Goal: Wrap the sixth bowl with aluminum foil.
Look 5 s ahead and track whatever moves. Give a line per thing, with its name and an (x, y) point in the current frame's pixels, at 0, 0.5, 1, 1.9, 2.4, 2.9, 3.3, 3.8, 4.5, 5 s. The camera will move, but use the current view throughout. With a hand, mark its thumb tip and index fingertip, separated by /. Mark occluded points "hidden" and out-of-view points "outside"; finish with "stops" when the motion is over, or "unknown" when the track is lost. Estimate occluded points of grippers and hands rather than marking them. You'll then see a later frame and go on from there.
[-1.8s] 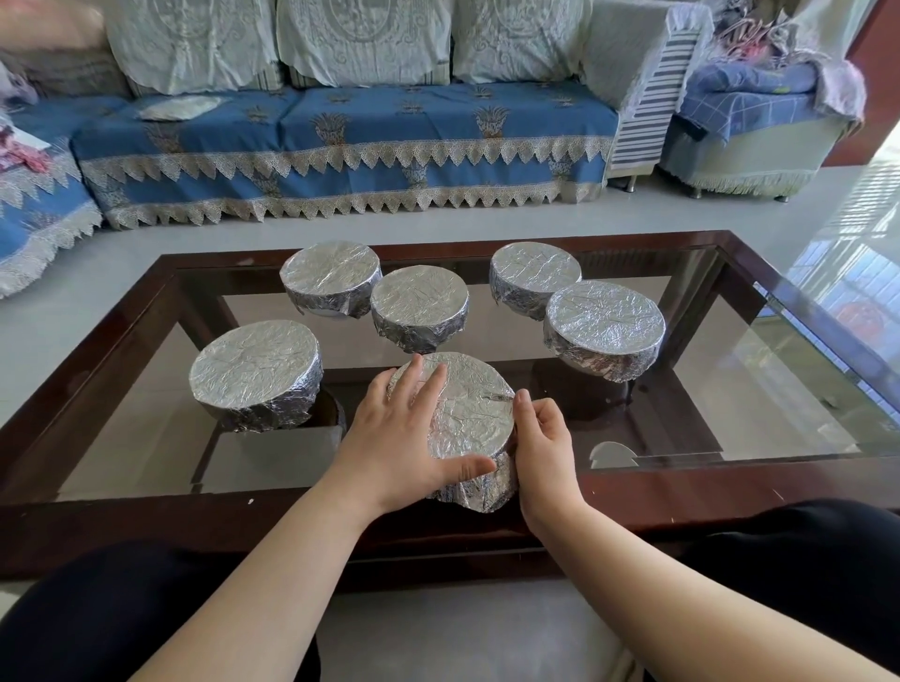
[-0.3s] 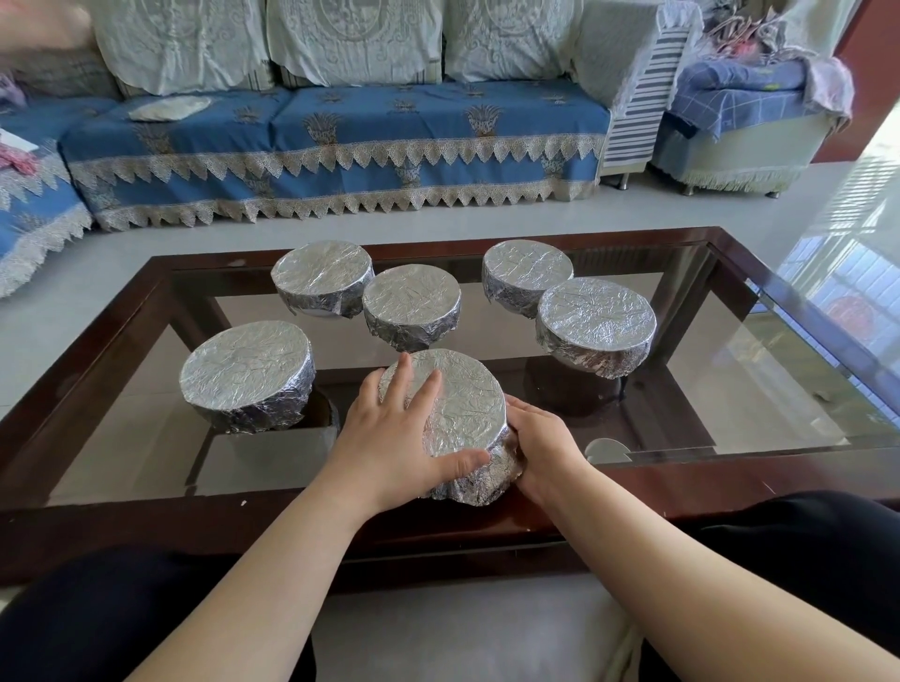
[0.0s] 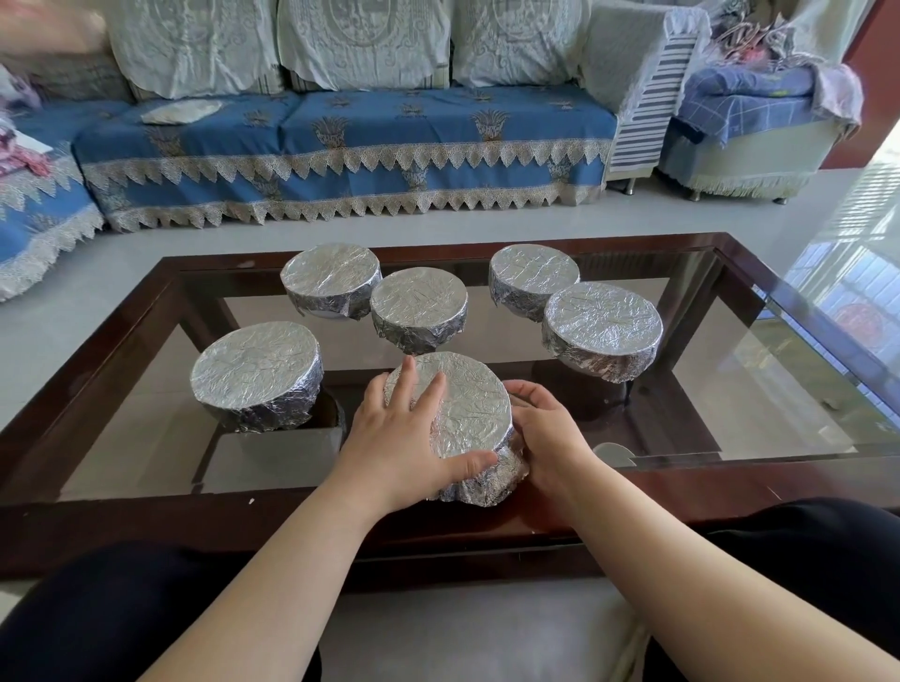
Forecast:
left hand: (491, 455)/(439, 366) (497, 437)/(433, 371) (498, 466)/(467, 367) (503, 461)/(459, 370) (501, 460)/(458, 371) (502, 459)/(459, 370) (503, 451)/(451, 368) (503, 431)/(435, 365) stops
right hand: (492, 411)/(492, 392) (501, 381)/(503, 390) (503, 383)/(494, 388) (505, 393)/(493, 423) (506, 403)/(497, 422) (510, 420)/(516, 398) (526, 428)/(514, 408) (502, 410)/(495, 421) (497, 415)/(488, 418) (492, 407)/(489, 412)

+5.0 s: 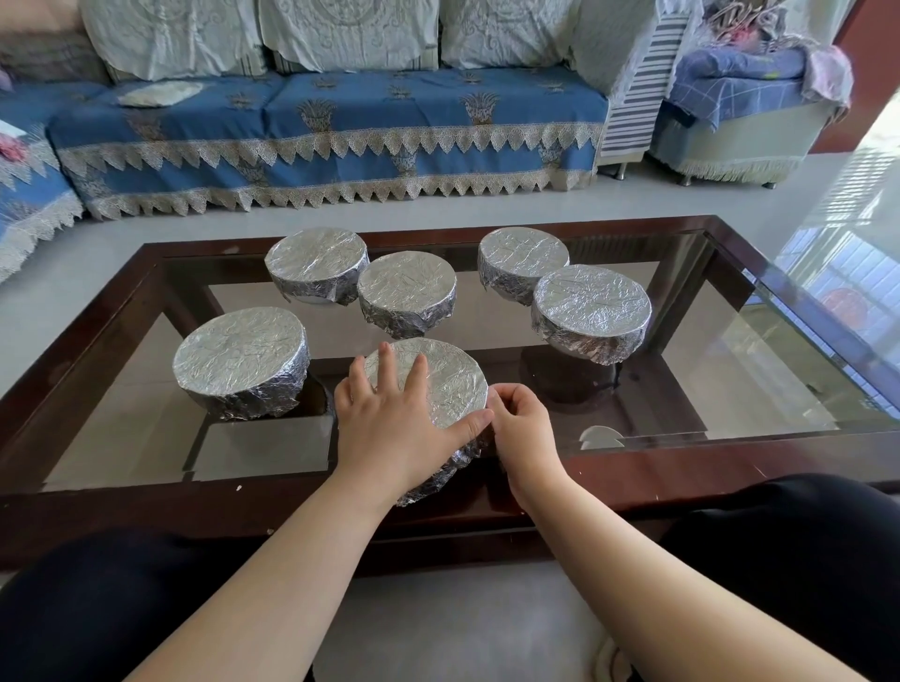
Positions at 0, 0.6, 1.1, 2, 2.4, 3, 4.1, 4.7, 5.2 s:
left hand: (485, 410)/(418, 348) (486, 411)/(418, 348) (484, 407)/(417, 347) (453, 433)/(383, 342) (404, 366)/(379, 333) (455, 418)/(394, 337) (462, 417)/(401, 339) (465, 404)/(394, 335) (466, 402)/(397, 337)
right hand: (481, 390)/(479, 395) (484, 387)/(492, 388) (491, 373)/(488, 426) (492, 363)/(490, 386) (483, 368)/(476, 387) (491, 383)/(485, 392) (476, 407)/(484, 398) (491, 392)/(483, 401) (485, 394)/(461, 402)

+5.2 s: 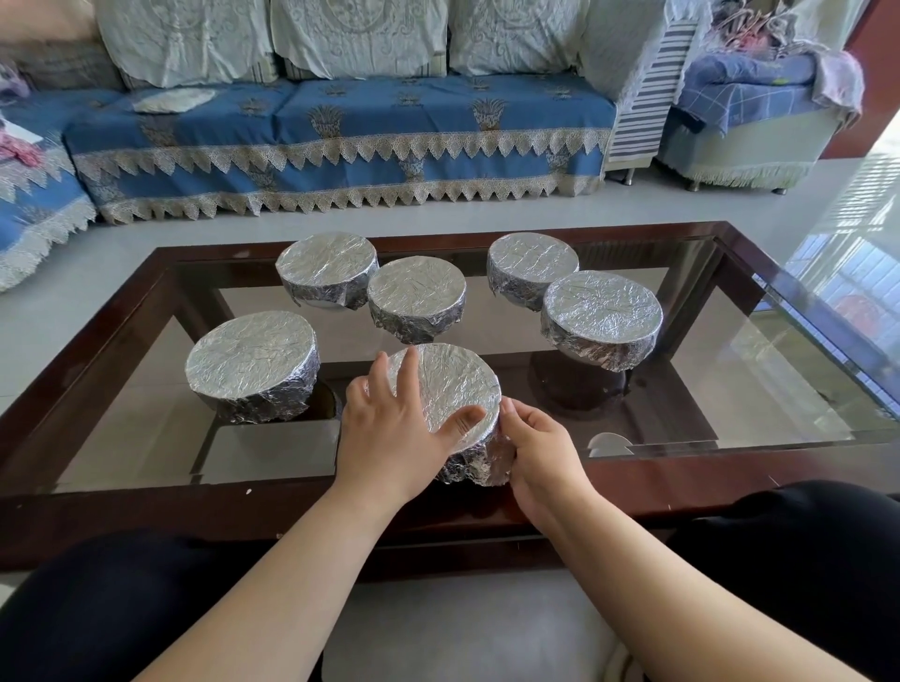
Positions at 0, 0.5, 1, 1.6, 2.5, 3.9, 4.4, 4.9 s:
left hand: (478, 409)/(407, 342) (482, 412)/(406, 342) (481, 408)/(399, 343) (474, 406)/(401, 348) (481, 454)/(424, 350) (487, 446)/(431, 345) (486, 447)/(431, 345) (501, 436)/(429, 348)
right hand: (496, 400)/(471, 408) (496, 397)/(480, 412) (492, 407)/(493, 402) (514, 393)/(508, 385) (515, 409)/(507, 409) (510, 398)/(506, 410) (506, 406)/(496, 403) (539, 375)/(529, 376)

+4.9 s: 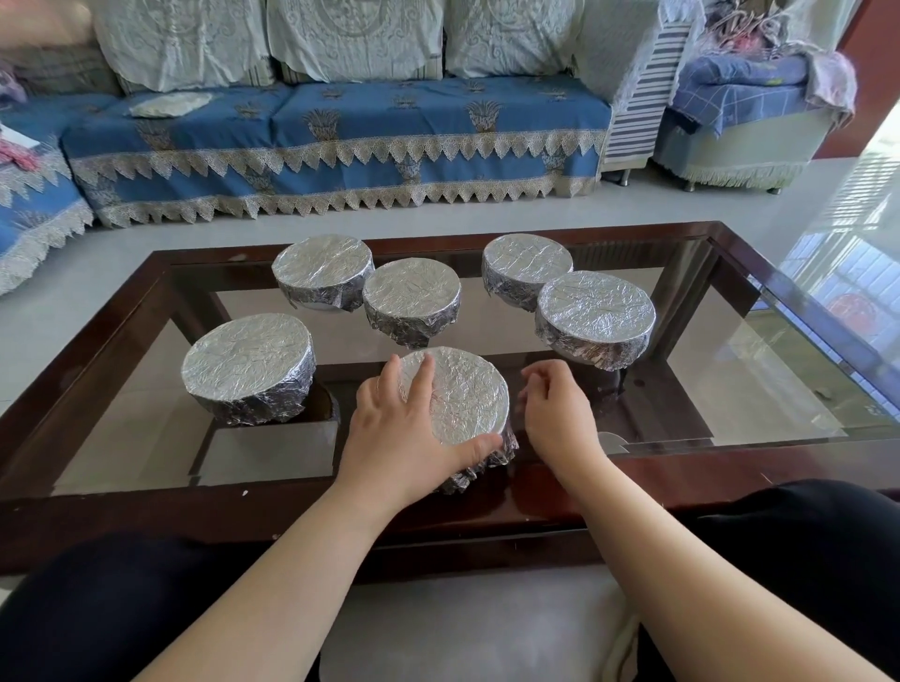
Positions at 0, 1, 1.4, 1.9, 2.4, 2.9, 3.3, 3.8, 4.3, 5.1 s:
left hand: (495, 435)/(424, 349) (487, 455)/(419, 345) (487, 446)/(421, 346) (485, 445)/(420, 347) (484, 444)/(424, 348) (487, 441)/(424, 350) (488, 442)/(421, 352) (479, 443)/(404, 344) (476, 457)/(392, 340) (479, 436)/(418, 344)
right hand: (533, 375)/(524, 376) (514, 390)/(496, 367) (511, 391)/(506, 405) (505, 384)/(500, 401) (496, 386)/(492, 390) (520, 370)/(503, 388) (518, 370)/(514, 422) (493, 372)/(494, 400) (503, 362)/(500, 371) (511, 396)/(500, 390)

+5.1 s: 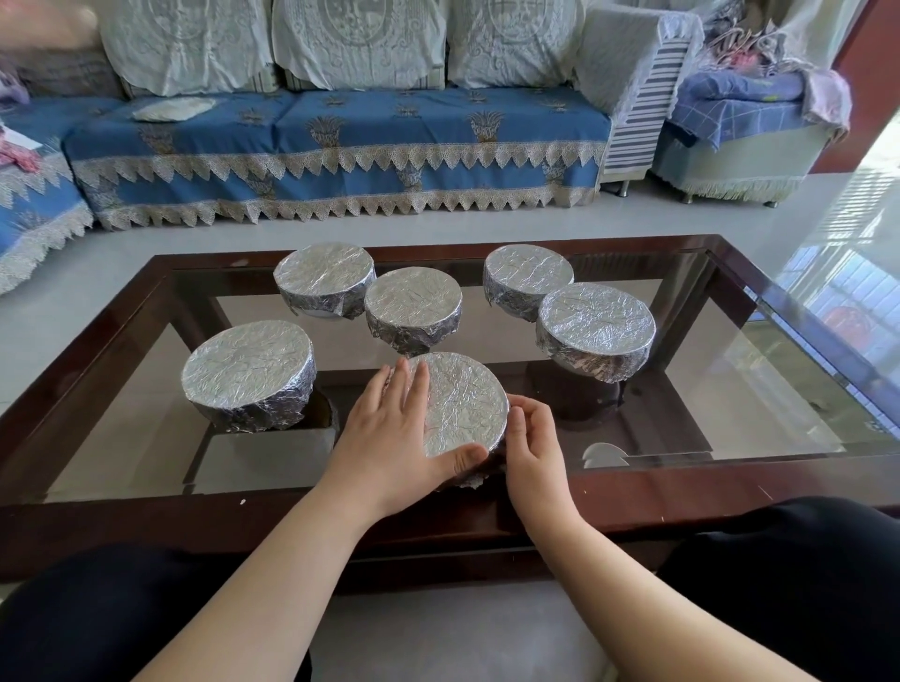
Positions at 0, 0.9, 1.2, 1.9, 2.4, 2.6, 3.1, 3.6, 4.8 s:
foil-covered bowl: (446, 416) (444, 414) (442, 411) (442, 410) (441, 410) (442, 411) (443, 405) (441, 405) (467, 389)
left hand: (480, 448)/(419, 354) (486, 448)/(418, 352) (490, 435)/(409, 355) (480, 449)/(405, 356) (479, 446)/(409, 358) (480, 446)/(408, 356) (489, 432)/(401, 358) (489, 430)/(403, 357) (390, 372)/(424, 394)
right hand: (511, 408)/(501, 401) (497, 398)/(509, 388) (526, 409)/(508, 387) (499, 400)/(492, 402) (499, 396)/(496, 414) (492, 406)/(490, 407) (508, 409)/(498, 403) (503, 373)/(483, 413) (523, 369)/(506, 384)

